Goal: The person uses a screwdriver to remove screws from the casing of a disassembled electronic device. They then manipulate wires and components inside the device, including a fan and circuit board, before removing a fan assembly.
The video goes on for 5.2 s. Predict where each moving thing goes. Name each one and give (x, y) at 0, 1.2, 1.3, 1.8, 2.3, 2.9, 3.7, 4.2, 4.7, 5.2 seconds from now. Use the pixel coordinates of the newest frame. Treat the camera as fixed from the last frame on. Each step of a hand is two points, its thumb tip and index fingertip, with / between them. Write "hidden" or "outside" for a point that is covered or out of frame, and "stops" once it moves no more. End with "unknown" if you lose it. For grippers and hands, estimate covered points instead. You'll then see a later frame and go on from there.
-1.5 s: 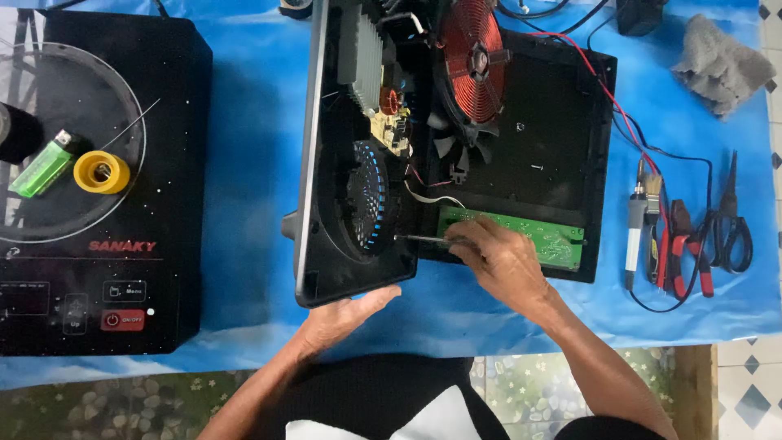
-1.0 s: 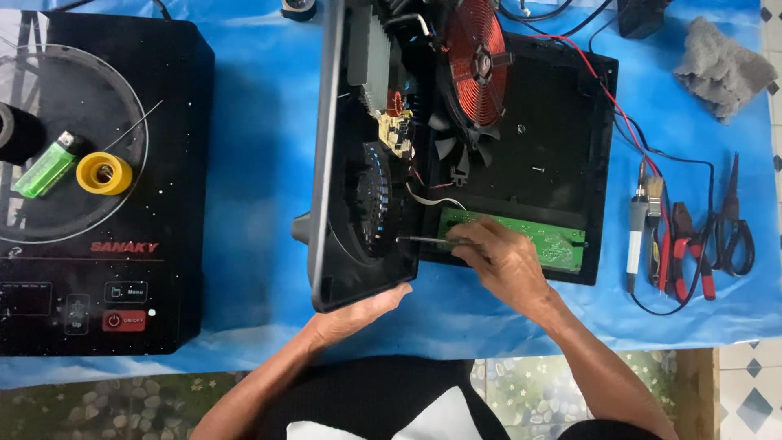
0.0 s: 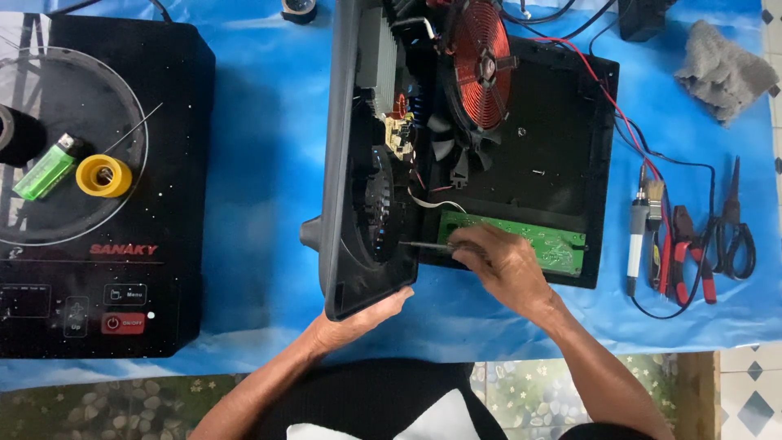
black plastic cooktop bottom casing with round vent: (367, 147) (373, 151) (373, 151) (377, 152) (380, 152) (378, 151) (334, 142) (326, 141) (312, 145) (317, 150)
clear-handled screwdriver with brass cap: (447, 247) (445, 248) (448, 250) (448, 260) (447, 258) (448, 257) (428, 245) (418, 244) (408, 244) (409, 247)
left hand: (386, 298)/(407, 288) (400, 294)/(397, 287) (403, 295)/(398, 288) (408, 293)/(401, 284) (407, 285)/(401, 273) (409, 292)/(400, 288) (365, 287)/(371, 268) (368, 280)/(359, 250) (351, 280)/(340, 251) (336, 290)/(333, 262)
right hand: (458, 249)/(451, 237) (452, 250)/(454, 246) (454, 252)/(455, 244) (453, 267)/(452, 252) (451, 263)/(448, 249) (450, 260)/(451, 250) (434, 240)/(445, 246) (421, 230)/(421, 240) (443, 234)/(441, 243) (426, 242)/(432, 248)

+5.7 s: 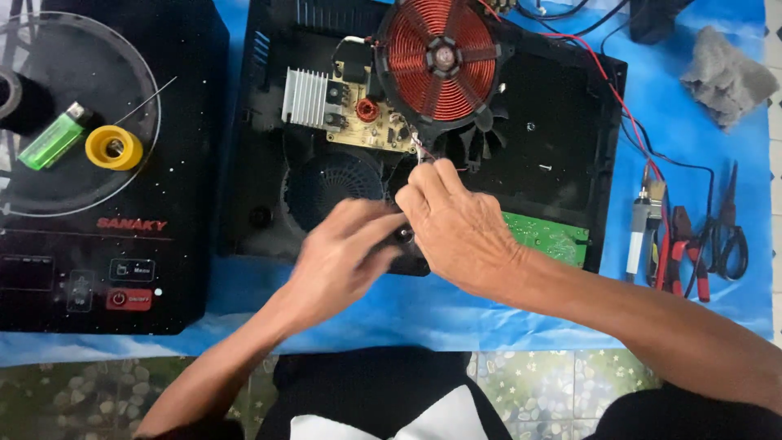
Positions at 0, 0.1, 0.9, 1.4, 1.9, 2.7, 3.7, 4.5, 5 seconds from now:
left hand: (396, 245)/(407, 224) (429, 242)/(420, 243) (434, 220)/(414, 221) (429, 220)/(425, 218) (432, 221)/(419, 214) (439, 233)/(420, 214) (424, 225)/(414, 226) (428, 224)/(415, 228) (431, 221)/(422, 220)
right hand: (417, 216)/(416, 212) (418, 212)/(420, 207) (410, 222)/(415, 199) (412, 223)/(438, 185) (419, 221)/(425, 196) (418, 224)/(423, 205) (412, 231)/(413, 203) (413, 230)/(410, 205) (426, 216)/(427, 207)

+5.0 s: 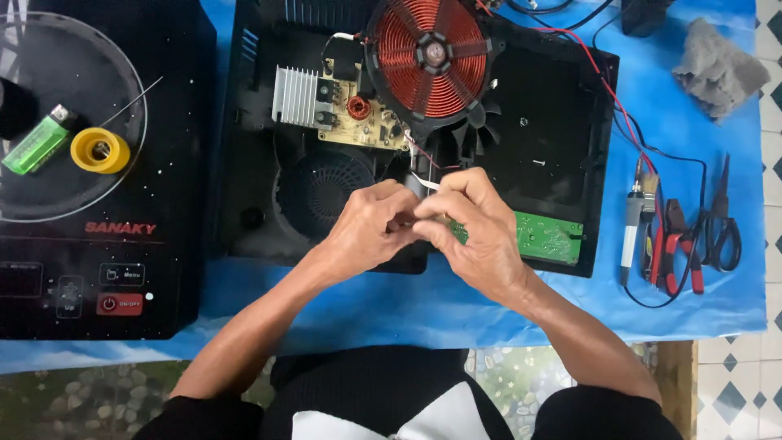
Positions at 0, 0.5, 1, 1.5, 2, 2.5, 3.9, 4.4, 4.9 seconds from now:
black plastic cooktop bottom casing with round vent: (325, 131) (325, 131) (325, 131) (325, 131) (325, 131) (325, 131) (326, 124) (320, 115) (315, 123)
clear-handled screwdriver with brass cap: (418, 221) (424, 217) (421, 225) (425, 223) (428, 225) (451, 227) (448, 237) (445, 241) (442, 246)
left hand: (424, 221)/(415, 220) (433, 234)/(416, 220) (431, 237)/(424, 227) (428, 230)/(417, 230) (420, 238)/(423, 221) (423, 245)/(424, 205) (381, 255)/(377, 222) (383, 259)/(374, 245) (388, 264)/(380, 256)
right hand: (418, 217)/(419, 208) (416, 224)/(421, 203) (428, 223)/(413, 206) (427, 230)/(420, 210) (439, 224)/(438, 214) (450, 235)/(451, 216) (456, 255)/(450, 230) (460, 256)/(449, 235) (461, 261)/(448, 243)

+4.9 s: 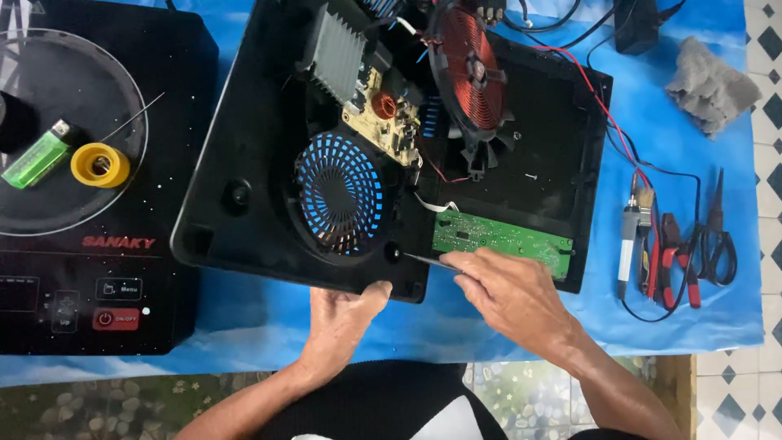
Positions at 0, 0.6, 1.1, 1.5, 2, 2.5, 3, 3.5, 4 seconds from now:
black plastic cooktop bottom casing with round vent: (315, 141) (333, 146) (415, 150) (617, 145) (620, 165) (610, 170) (622, 176) (612, 169) (608, 165)
clear-handled screwdriver with brass cap: (440, 263) (438, 266) (613, 192) (704, 227) outside outside (518, 281) (434, 252) hidden
left hand: (386, 280)/(378, 273) (391, 285)/(393, 280) (445, 300)/(391, 229) (558, 308)/(513, 204) (567, 285)/(597, 239) (503, 300)/(503, 255) (494, 289)/(505, 264) (456, 263)/(458, 297) (470, 266)/(480, 253)
right hand: (458, 278)/(445, 260) (455, 274)/(437, 263) (603, 229)/(585, 198) (754, 225)/(684, 162) (749, 289)/outside outside (531, 298)/(531, 279) (436, 258)/(447, 252) (423, 254)/(429, 248)

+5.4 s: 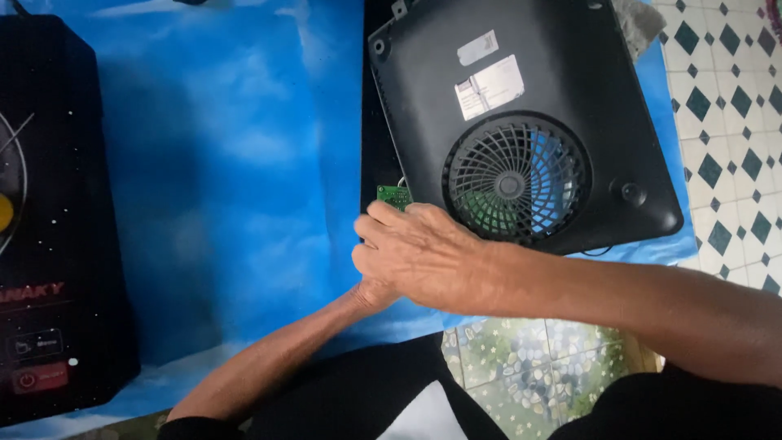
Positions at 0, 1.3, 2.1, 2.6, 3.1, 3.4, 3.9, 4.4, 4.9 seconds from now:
black plastic cooktop bottom casing with round vent: (523, 120) (522, 126) (522, 126) (522, 126) (522, 126) (524, 130) (527, 117) (426, 102) (354, 81)
clear-handled screwdriver with brass cap: hidden (394, 255) (402, 280) (544, 309) (700, 342) (598, 298) (626, 296) (533, 236) (442, 232)
left hand: (498, 237)/(499, 218) (390, 262)/(384, 252) (387, 279)/(397, 274) (414, 292)/(374, 285) (418, 268)/(412, 222) (492, 312)/(486, 219) (487, 280)/(481, 198) (418, 249)/(348, 145) (392, 273)/(302, 147)
right hand: (389, 265)/(384, 266) (412, 266)/(396, 250) (411, 270)/(402, 261) (400, 277)/(391, 262) (760, 330)/(724, 332) (628, 262)/(644, 253) (579, 281)/(601, 283) (535, 242)/(536, 238) (469, 242)/(462, 234)

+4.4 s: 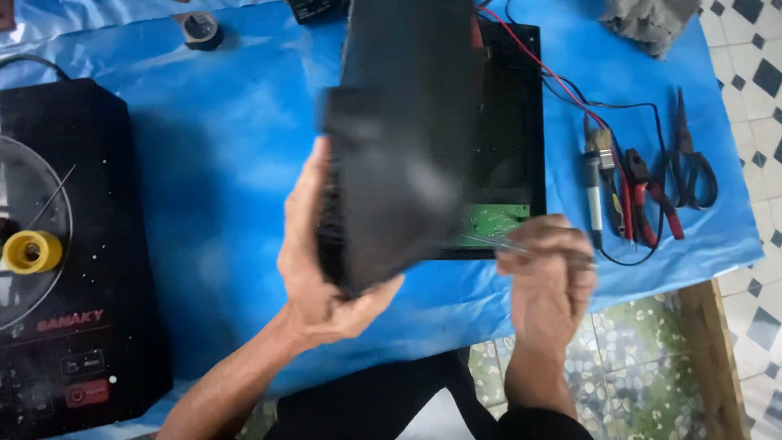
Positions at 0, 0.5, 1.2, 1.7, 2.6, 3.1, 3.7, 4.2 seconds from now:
black plastic cooktop bottom casing with round vent: (397, 122) (329, 108) (346, 115) (388, 121) (311, 119) (303, 118) stops
clear-handled screwdriver with brass cap: (525, 251) (428, 251) (424, 251) (431, 269) (394, 255) (392, 253) stops
left hand: (394, 271)/(312, 175) (374, 295)/(279, 178) (387, 273)/(293, 163) (394, 283)/(310, 151) (370, 270)/(271, 149) (364, 277)/(292, 172) (360, 274)/(303, 183) (362, 274)/(284, 162)
right hand: (529, 256)/(528, 253) (456, 259)/(448, 252) (449, 257)/(443, 245) (439, 280)/(438, 274) (426, 266)/(419, 256) (424, 265)/(419, 256) (420, 263)/(415, 254) (417, 267)/(414, 255)

